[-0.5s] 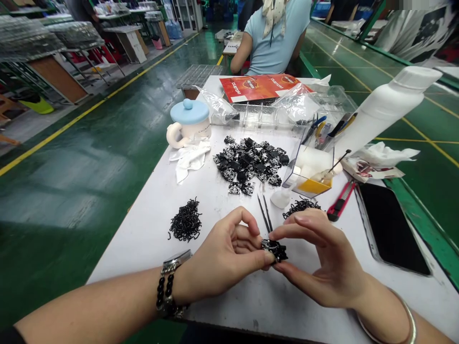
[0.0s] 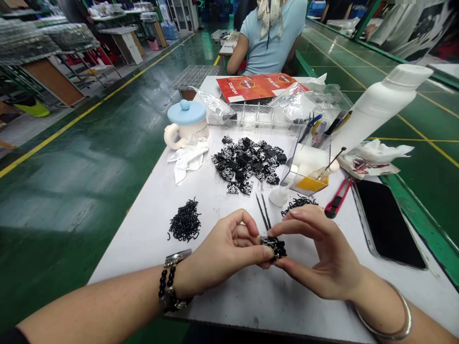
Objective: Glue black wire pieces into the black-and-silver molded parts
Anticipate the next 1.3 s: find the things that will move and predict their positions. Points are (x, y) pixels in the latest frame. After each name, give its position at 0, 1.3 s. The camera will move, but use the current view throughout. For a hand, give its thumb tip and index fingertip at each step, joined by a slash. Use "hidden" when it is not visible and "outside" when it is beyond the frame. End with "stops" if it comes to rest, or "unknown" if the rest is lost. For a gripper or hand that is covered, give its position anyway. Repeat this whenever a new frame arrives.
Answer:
left hand: (276, 253)/(255, 237) outside
right hand: (283, 256)/(294, 214) (238, 230)/(230, 228)

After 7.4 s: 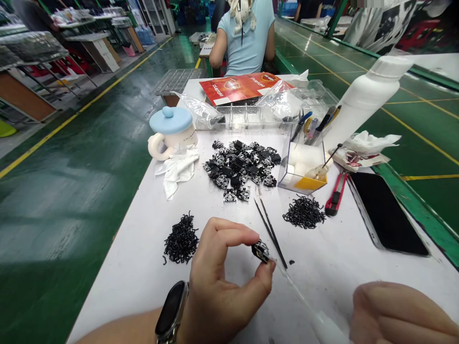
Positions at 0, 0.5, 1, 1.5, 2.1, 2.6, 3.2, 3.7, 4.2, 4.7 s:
black-and-silver molded part: (261, 251) (261, 252) (259, 250) (266, 258) outside hidden hidden outside (276, 283) (274, 283)
small translucent glue bottle: hidden hidden (368, 220) (281, 195) stops
short black wire piece: hidden hidden hidden hidden hidden hidden hidden (242, 217) (295, 254) (277, 257)
left hand: (259, 260)/(257, 241) (258, 260)/(258, 241) (262, 261)/(253, 238) (270, 269)/(261, 249) outside unknown

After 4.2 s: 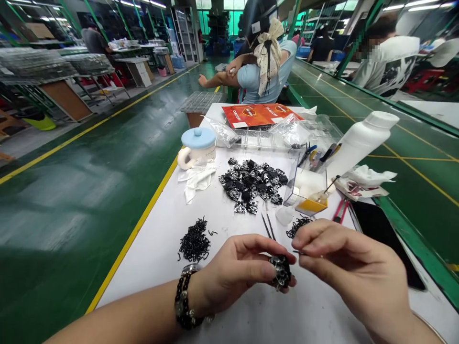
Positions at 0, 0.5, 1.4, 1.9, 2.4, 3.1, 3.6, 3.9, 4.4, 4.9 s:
black-and-silver molded part: (281, 271) (279, 272) (283, 285) (287, 295) (280, 278) (277, 268) (278, 268) (278, 269) (282, 281) (284, 292)
short black wire piece: (296, 252) (282, 254) hidden hidden hidden hidden hidden hidden hidden hidden
left hand: (279, 274)/(287, 254) (277, 274)/(281, 256) (278, 308)/(281, 271) (284, 320)/(282, 285) (277, 288)/(283, 266) (276, 265)/(279, 258) (278, 266)/(282, 257) (279, 269)/(282, 256) (282, 291)/(280, 270) (281, 301)/(279, 277)
right hand: (299, 261)/(311, 260) (289, 267)/(293, 269) (288, 283)/(288, 276) (291, 300)/(282, 286) (297, 268)/(288, 271) (303, 274)/(285, 258) (299, 265)/(283, 255) (298, 262)/(285, 257) (294, 274)/(276, 268) (291, 285)/(275, 291)

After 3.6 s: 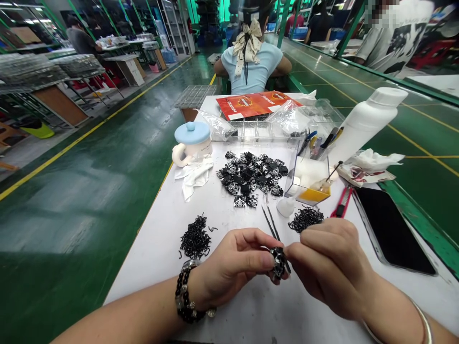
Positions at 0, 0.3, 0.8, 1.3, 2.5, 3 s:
black-and-silver molded part: (278, 263) (277, 264) (281, 276) (284, 288) (286, 290) (288, 289)
left hand: (277, 262)/(281, 251) (277, 265)/(281, 250) (281, 288)/(279, 265) (280, 298)/(278, 272) (283, 300)/(287, 278) (281, 284)/(295, 267)
right hand: (300, 257)/(283, 249) (300, 255)/(284, 251) (295, 268)/(275, 263) (291, 281)/(275, 287) (292, 292)/(286, 284) (312, 301)/(287, 252)

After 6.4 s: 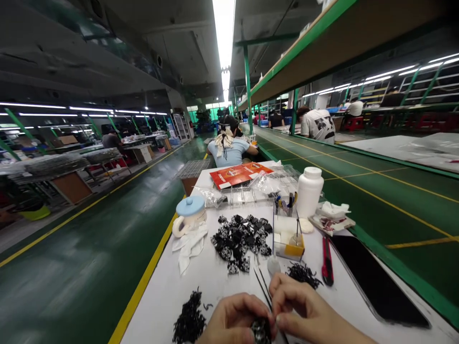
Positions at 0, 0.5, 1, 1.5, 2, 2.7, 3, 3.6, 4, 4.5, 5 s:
black-and-silver molded part: hidden (262, 305) (268, 308) (267, 307) (265, 305) (265, 307) (263, 302) (269, 312) (272, 327) (271, 327) (272, 322)
right hand: (277, 322)/(277, 325) (286, 304)/(287, 314) (281, 312)/(282, 322) (278, 310)/(281, 323) (282, 311)/(274, 309) (284, 319)/(274, 312) (284, 318)/(270, 292) (277, 326)/(270, 308) (277, 333)/(274, 327) (274, 329)/(271, 329) (273, 317)/(279, 326)

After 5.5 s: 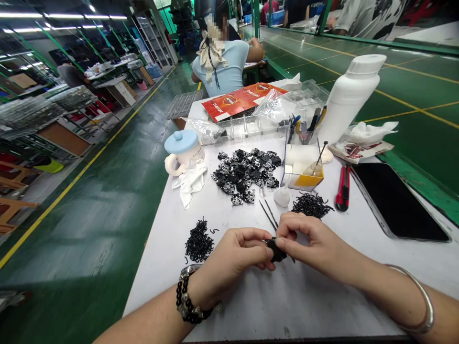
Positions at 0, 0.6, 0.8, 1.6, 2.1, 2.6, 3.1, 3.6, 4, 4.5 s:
small translucent glue bottle: (282, 196) (282, 194) (285, 197) (324, 205) (322, 206) (323, 207) (330, 207) (322, 214) (320, 214) (335, 198)
right hand: (274, 240)/(285, 251) (282, 201)/(288, 195) (283, 200)/(293, 201) (316, 202)/(319, 207) (313, 203)/(320, 211) (314, 204)/(319, 210) (321, 201)/(327, 209) (314, 212)/(320, 220) (314, 212)/(318, 219) (333, 191)/(334, 201)

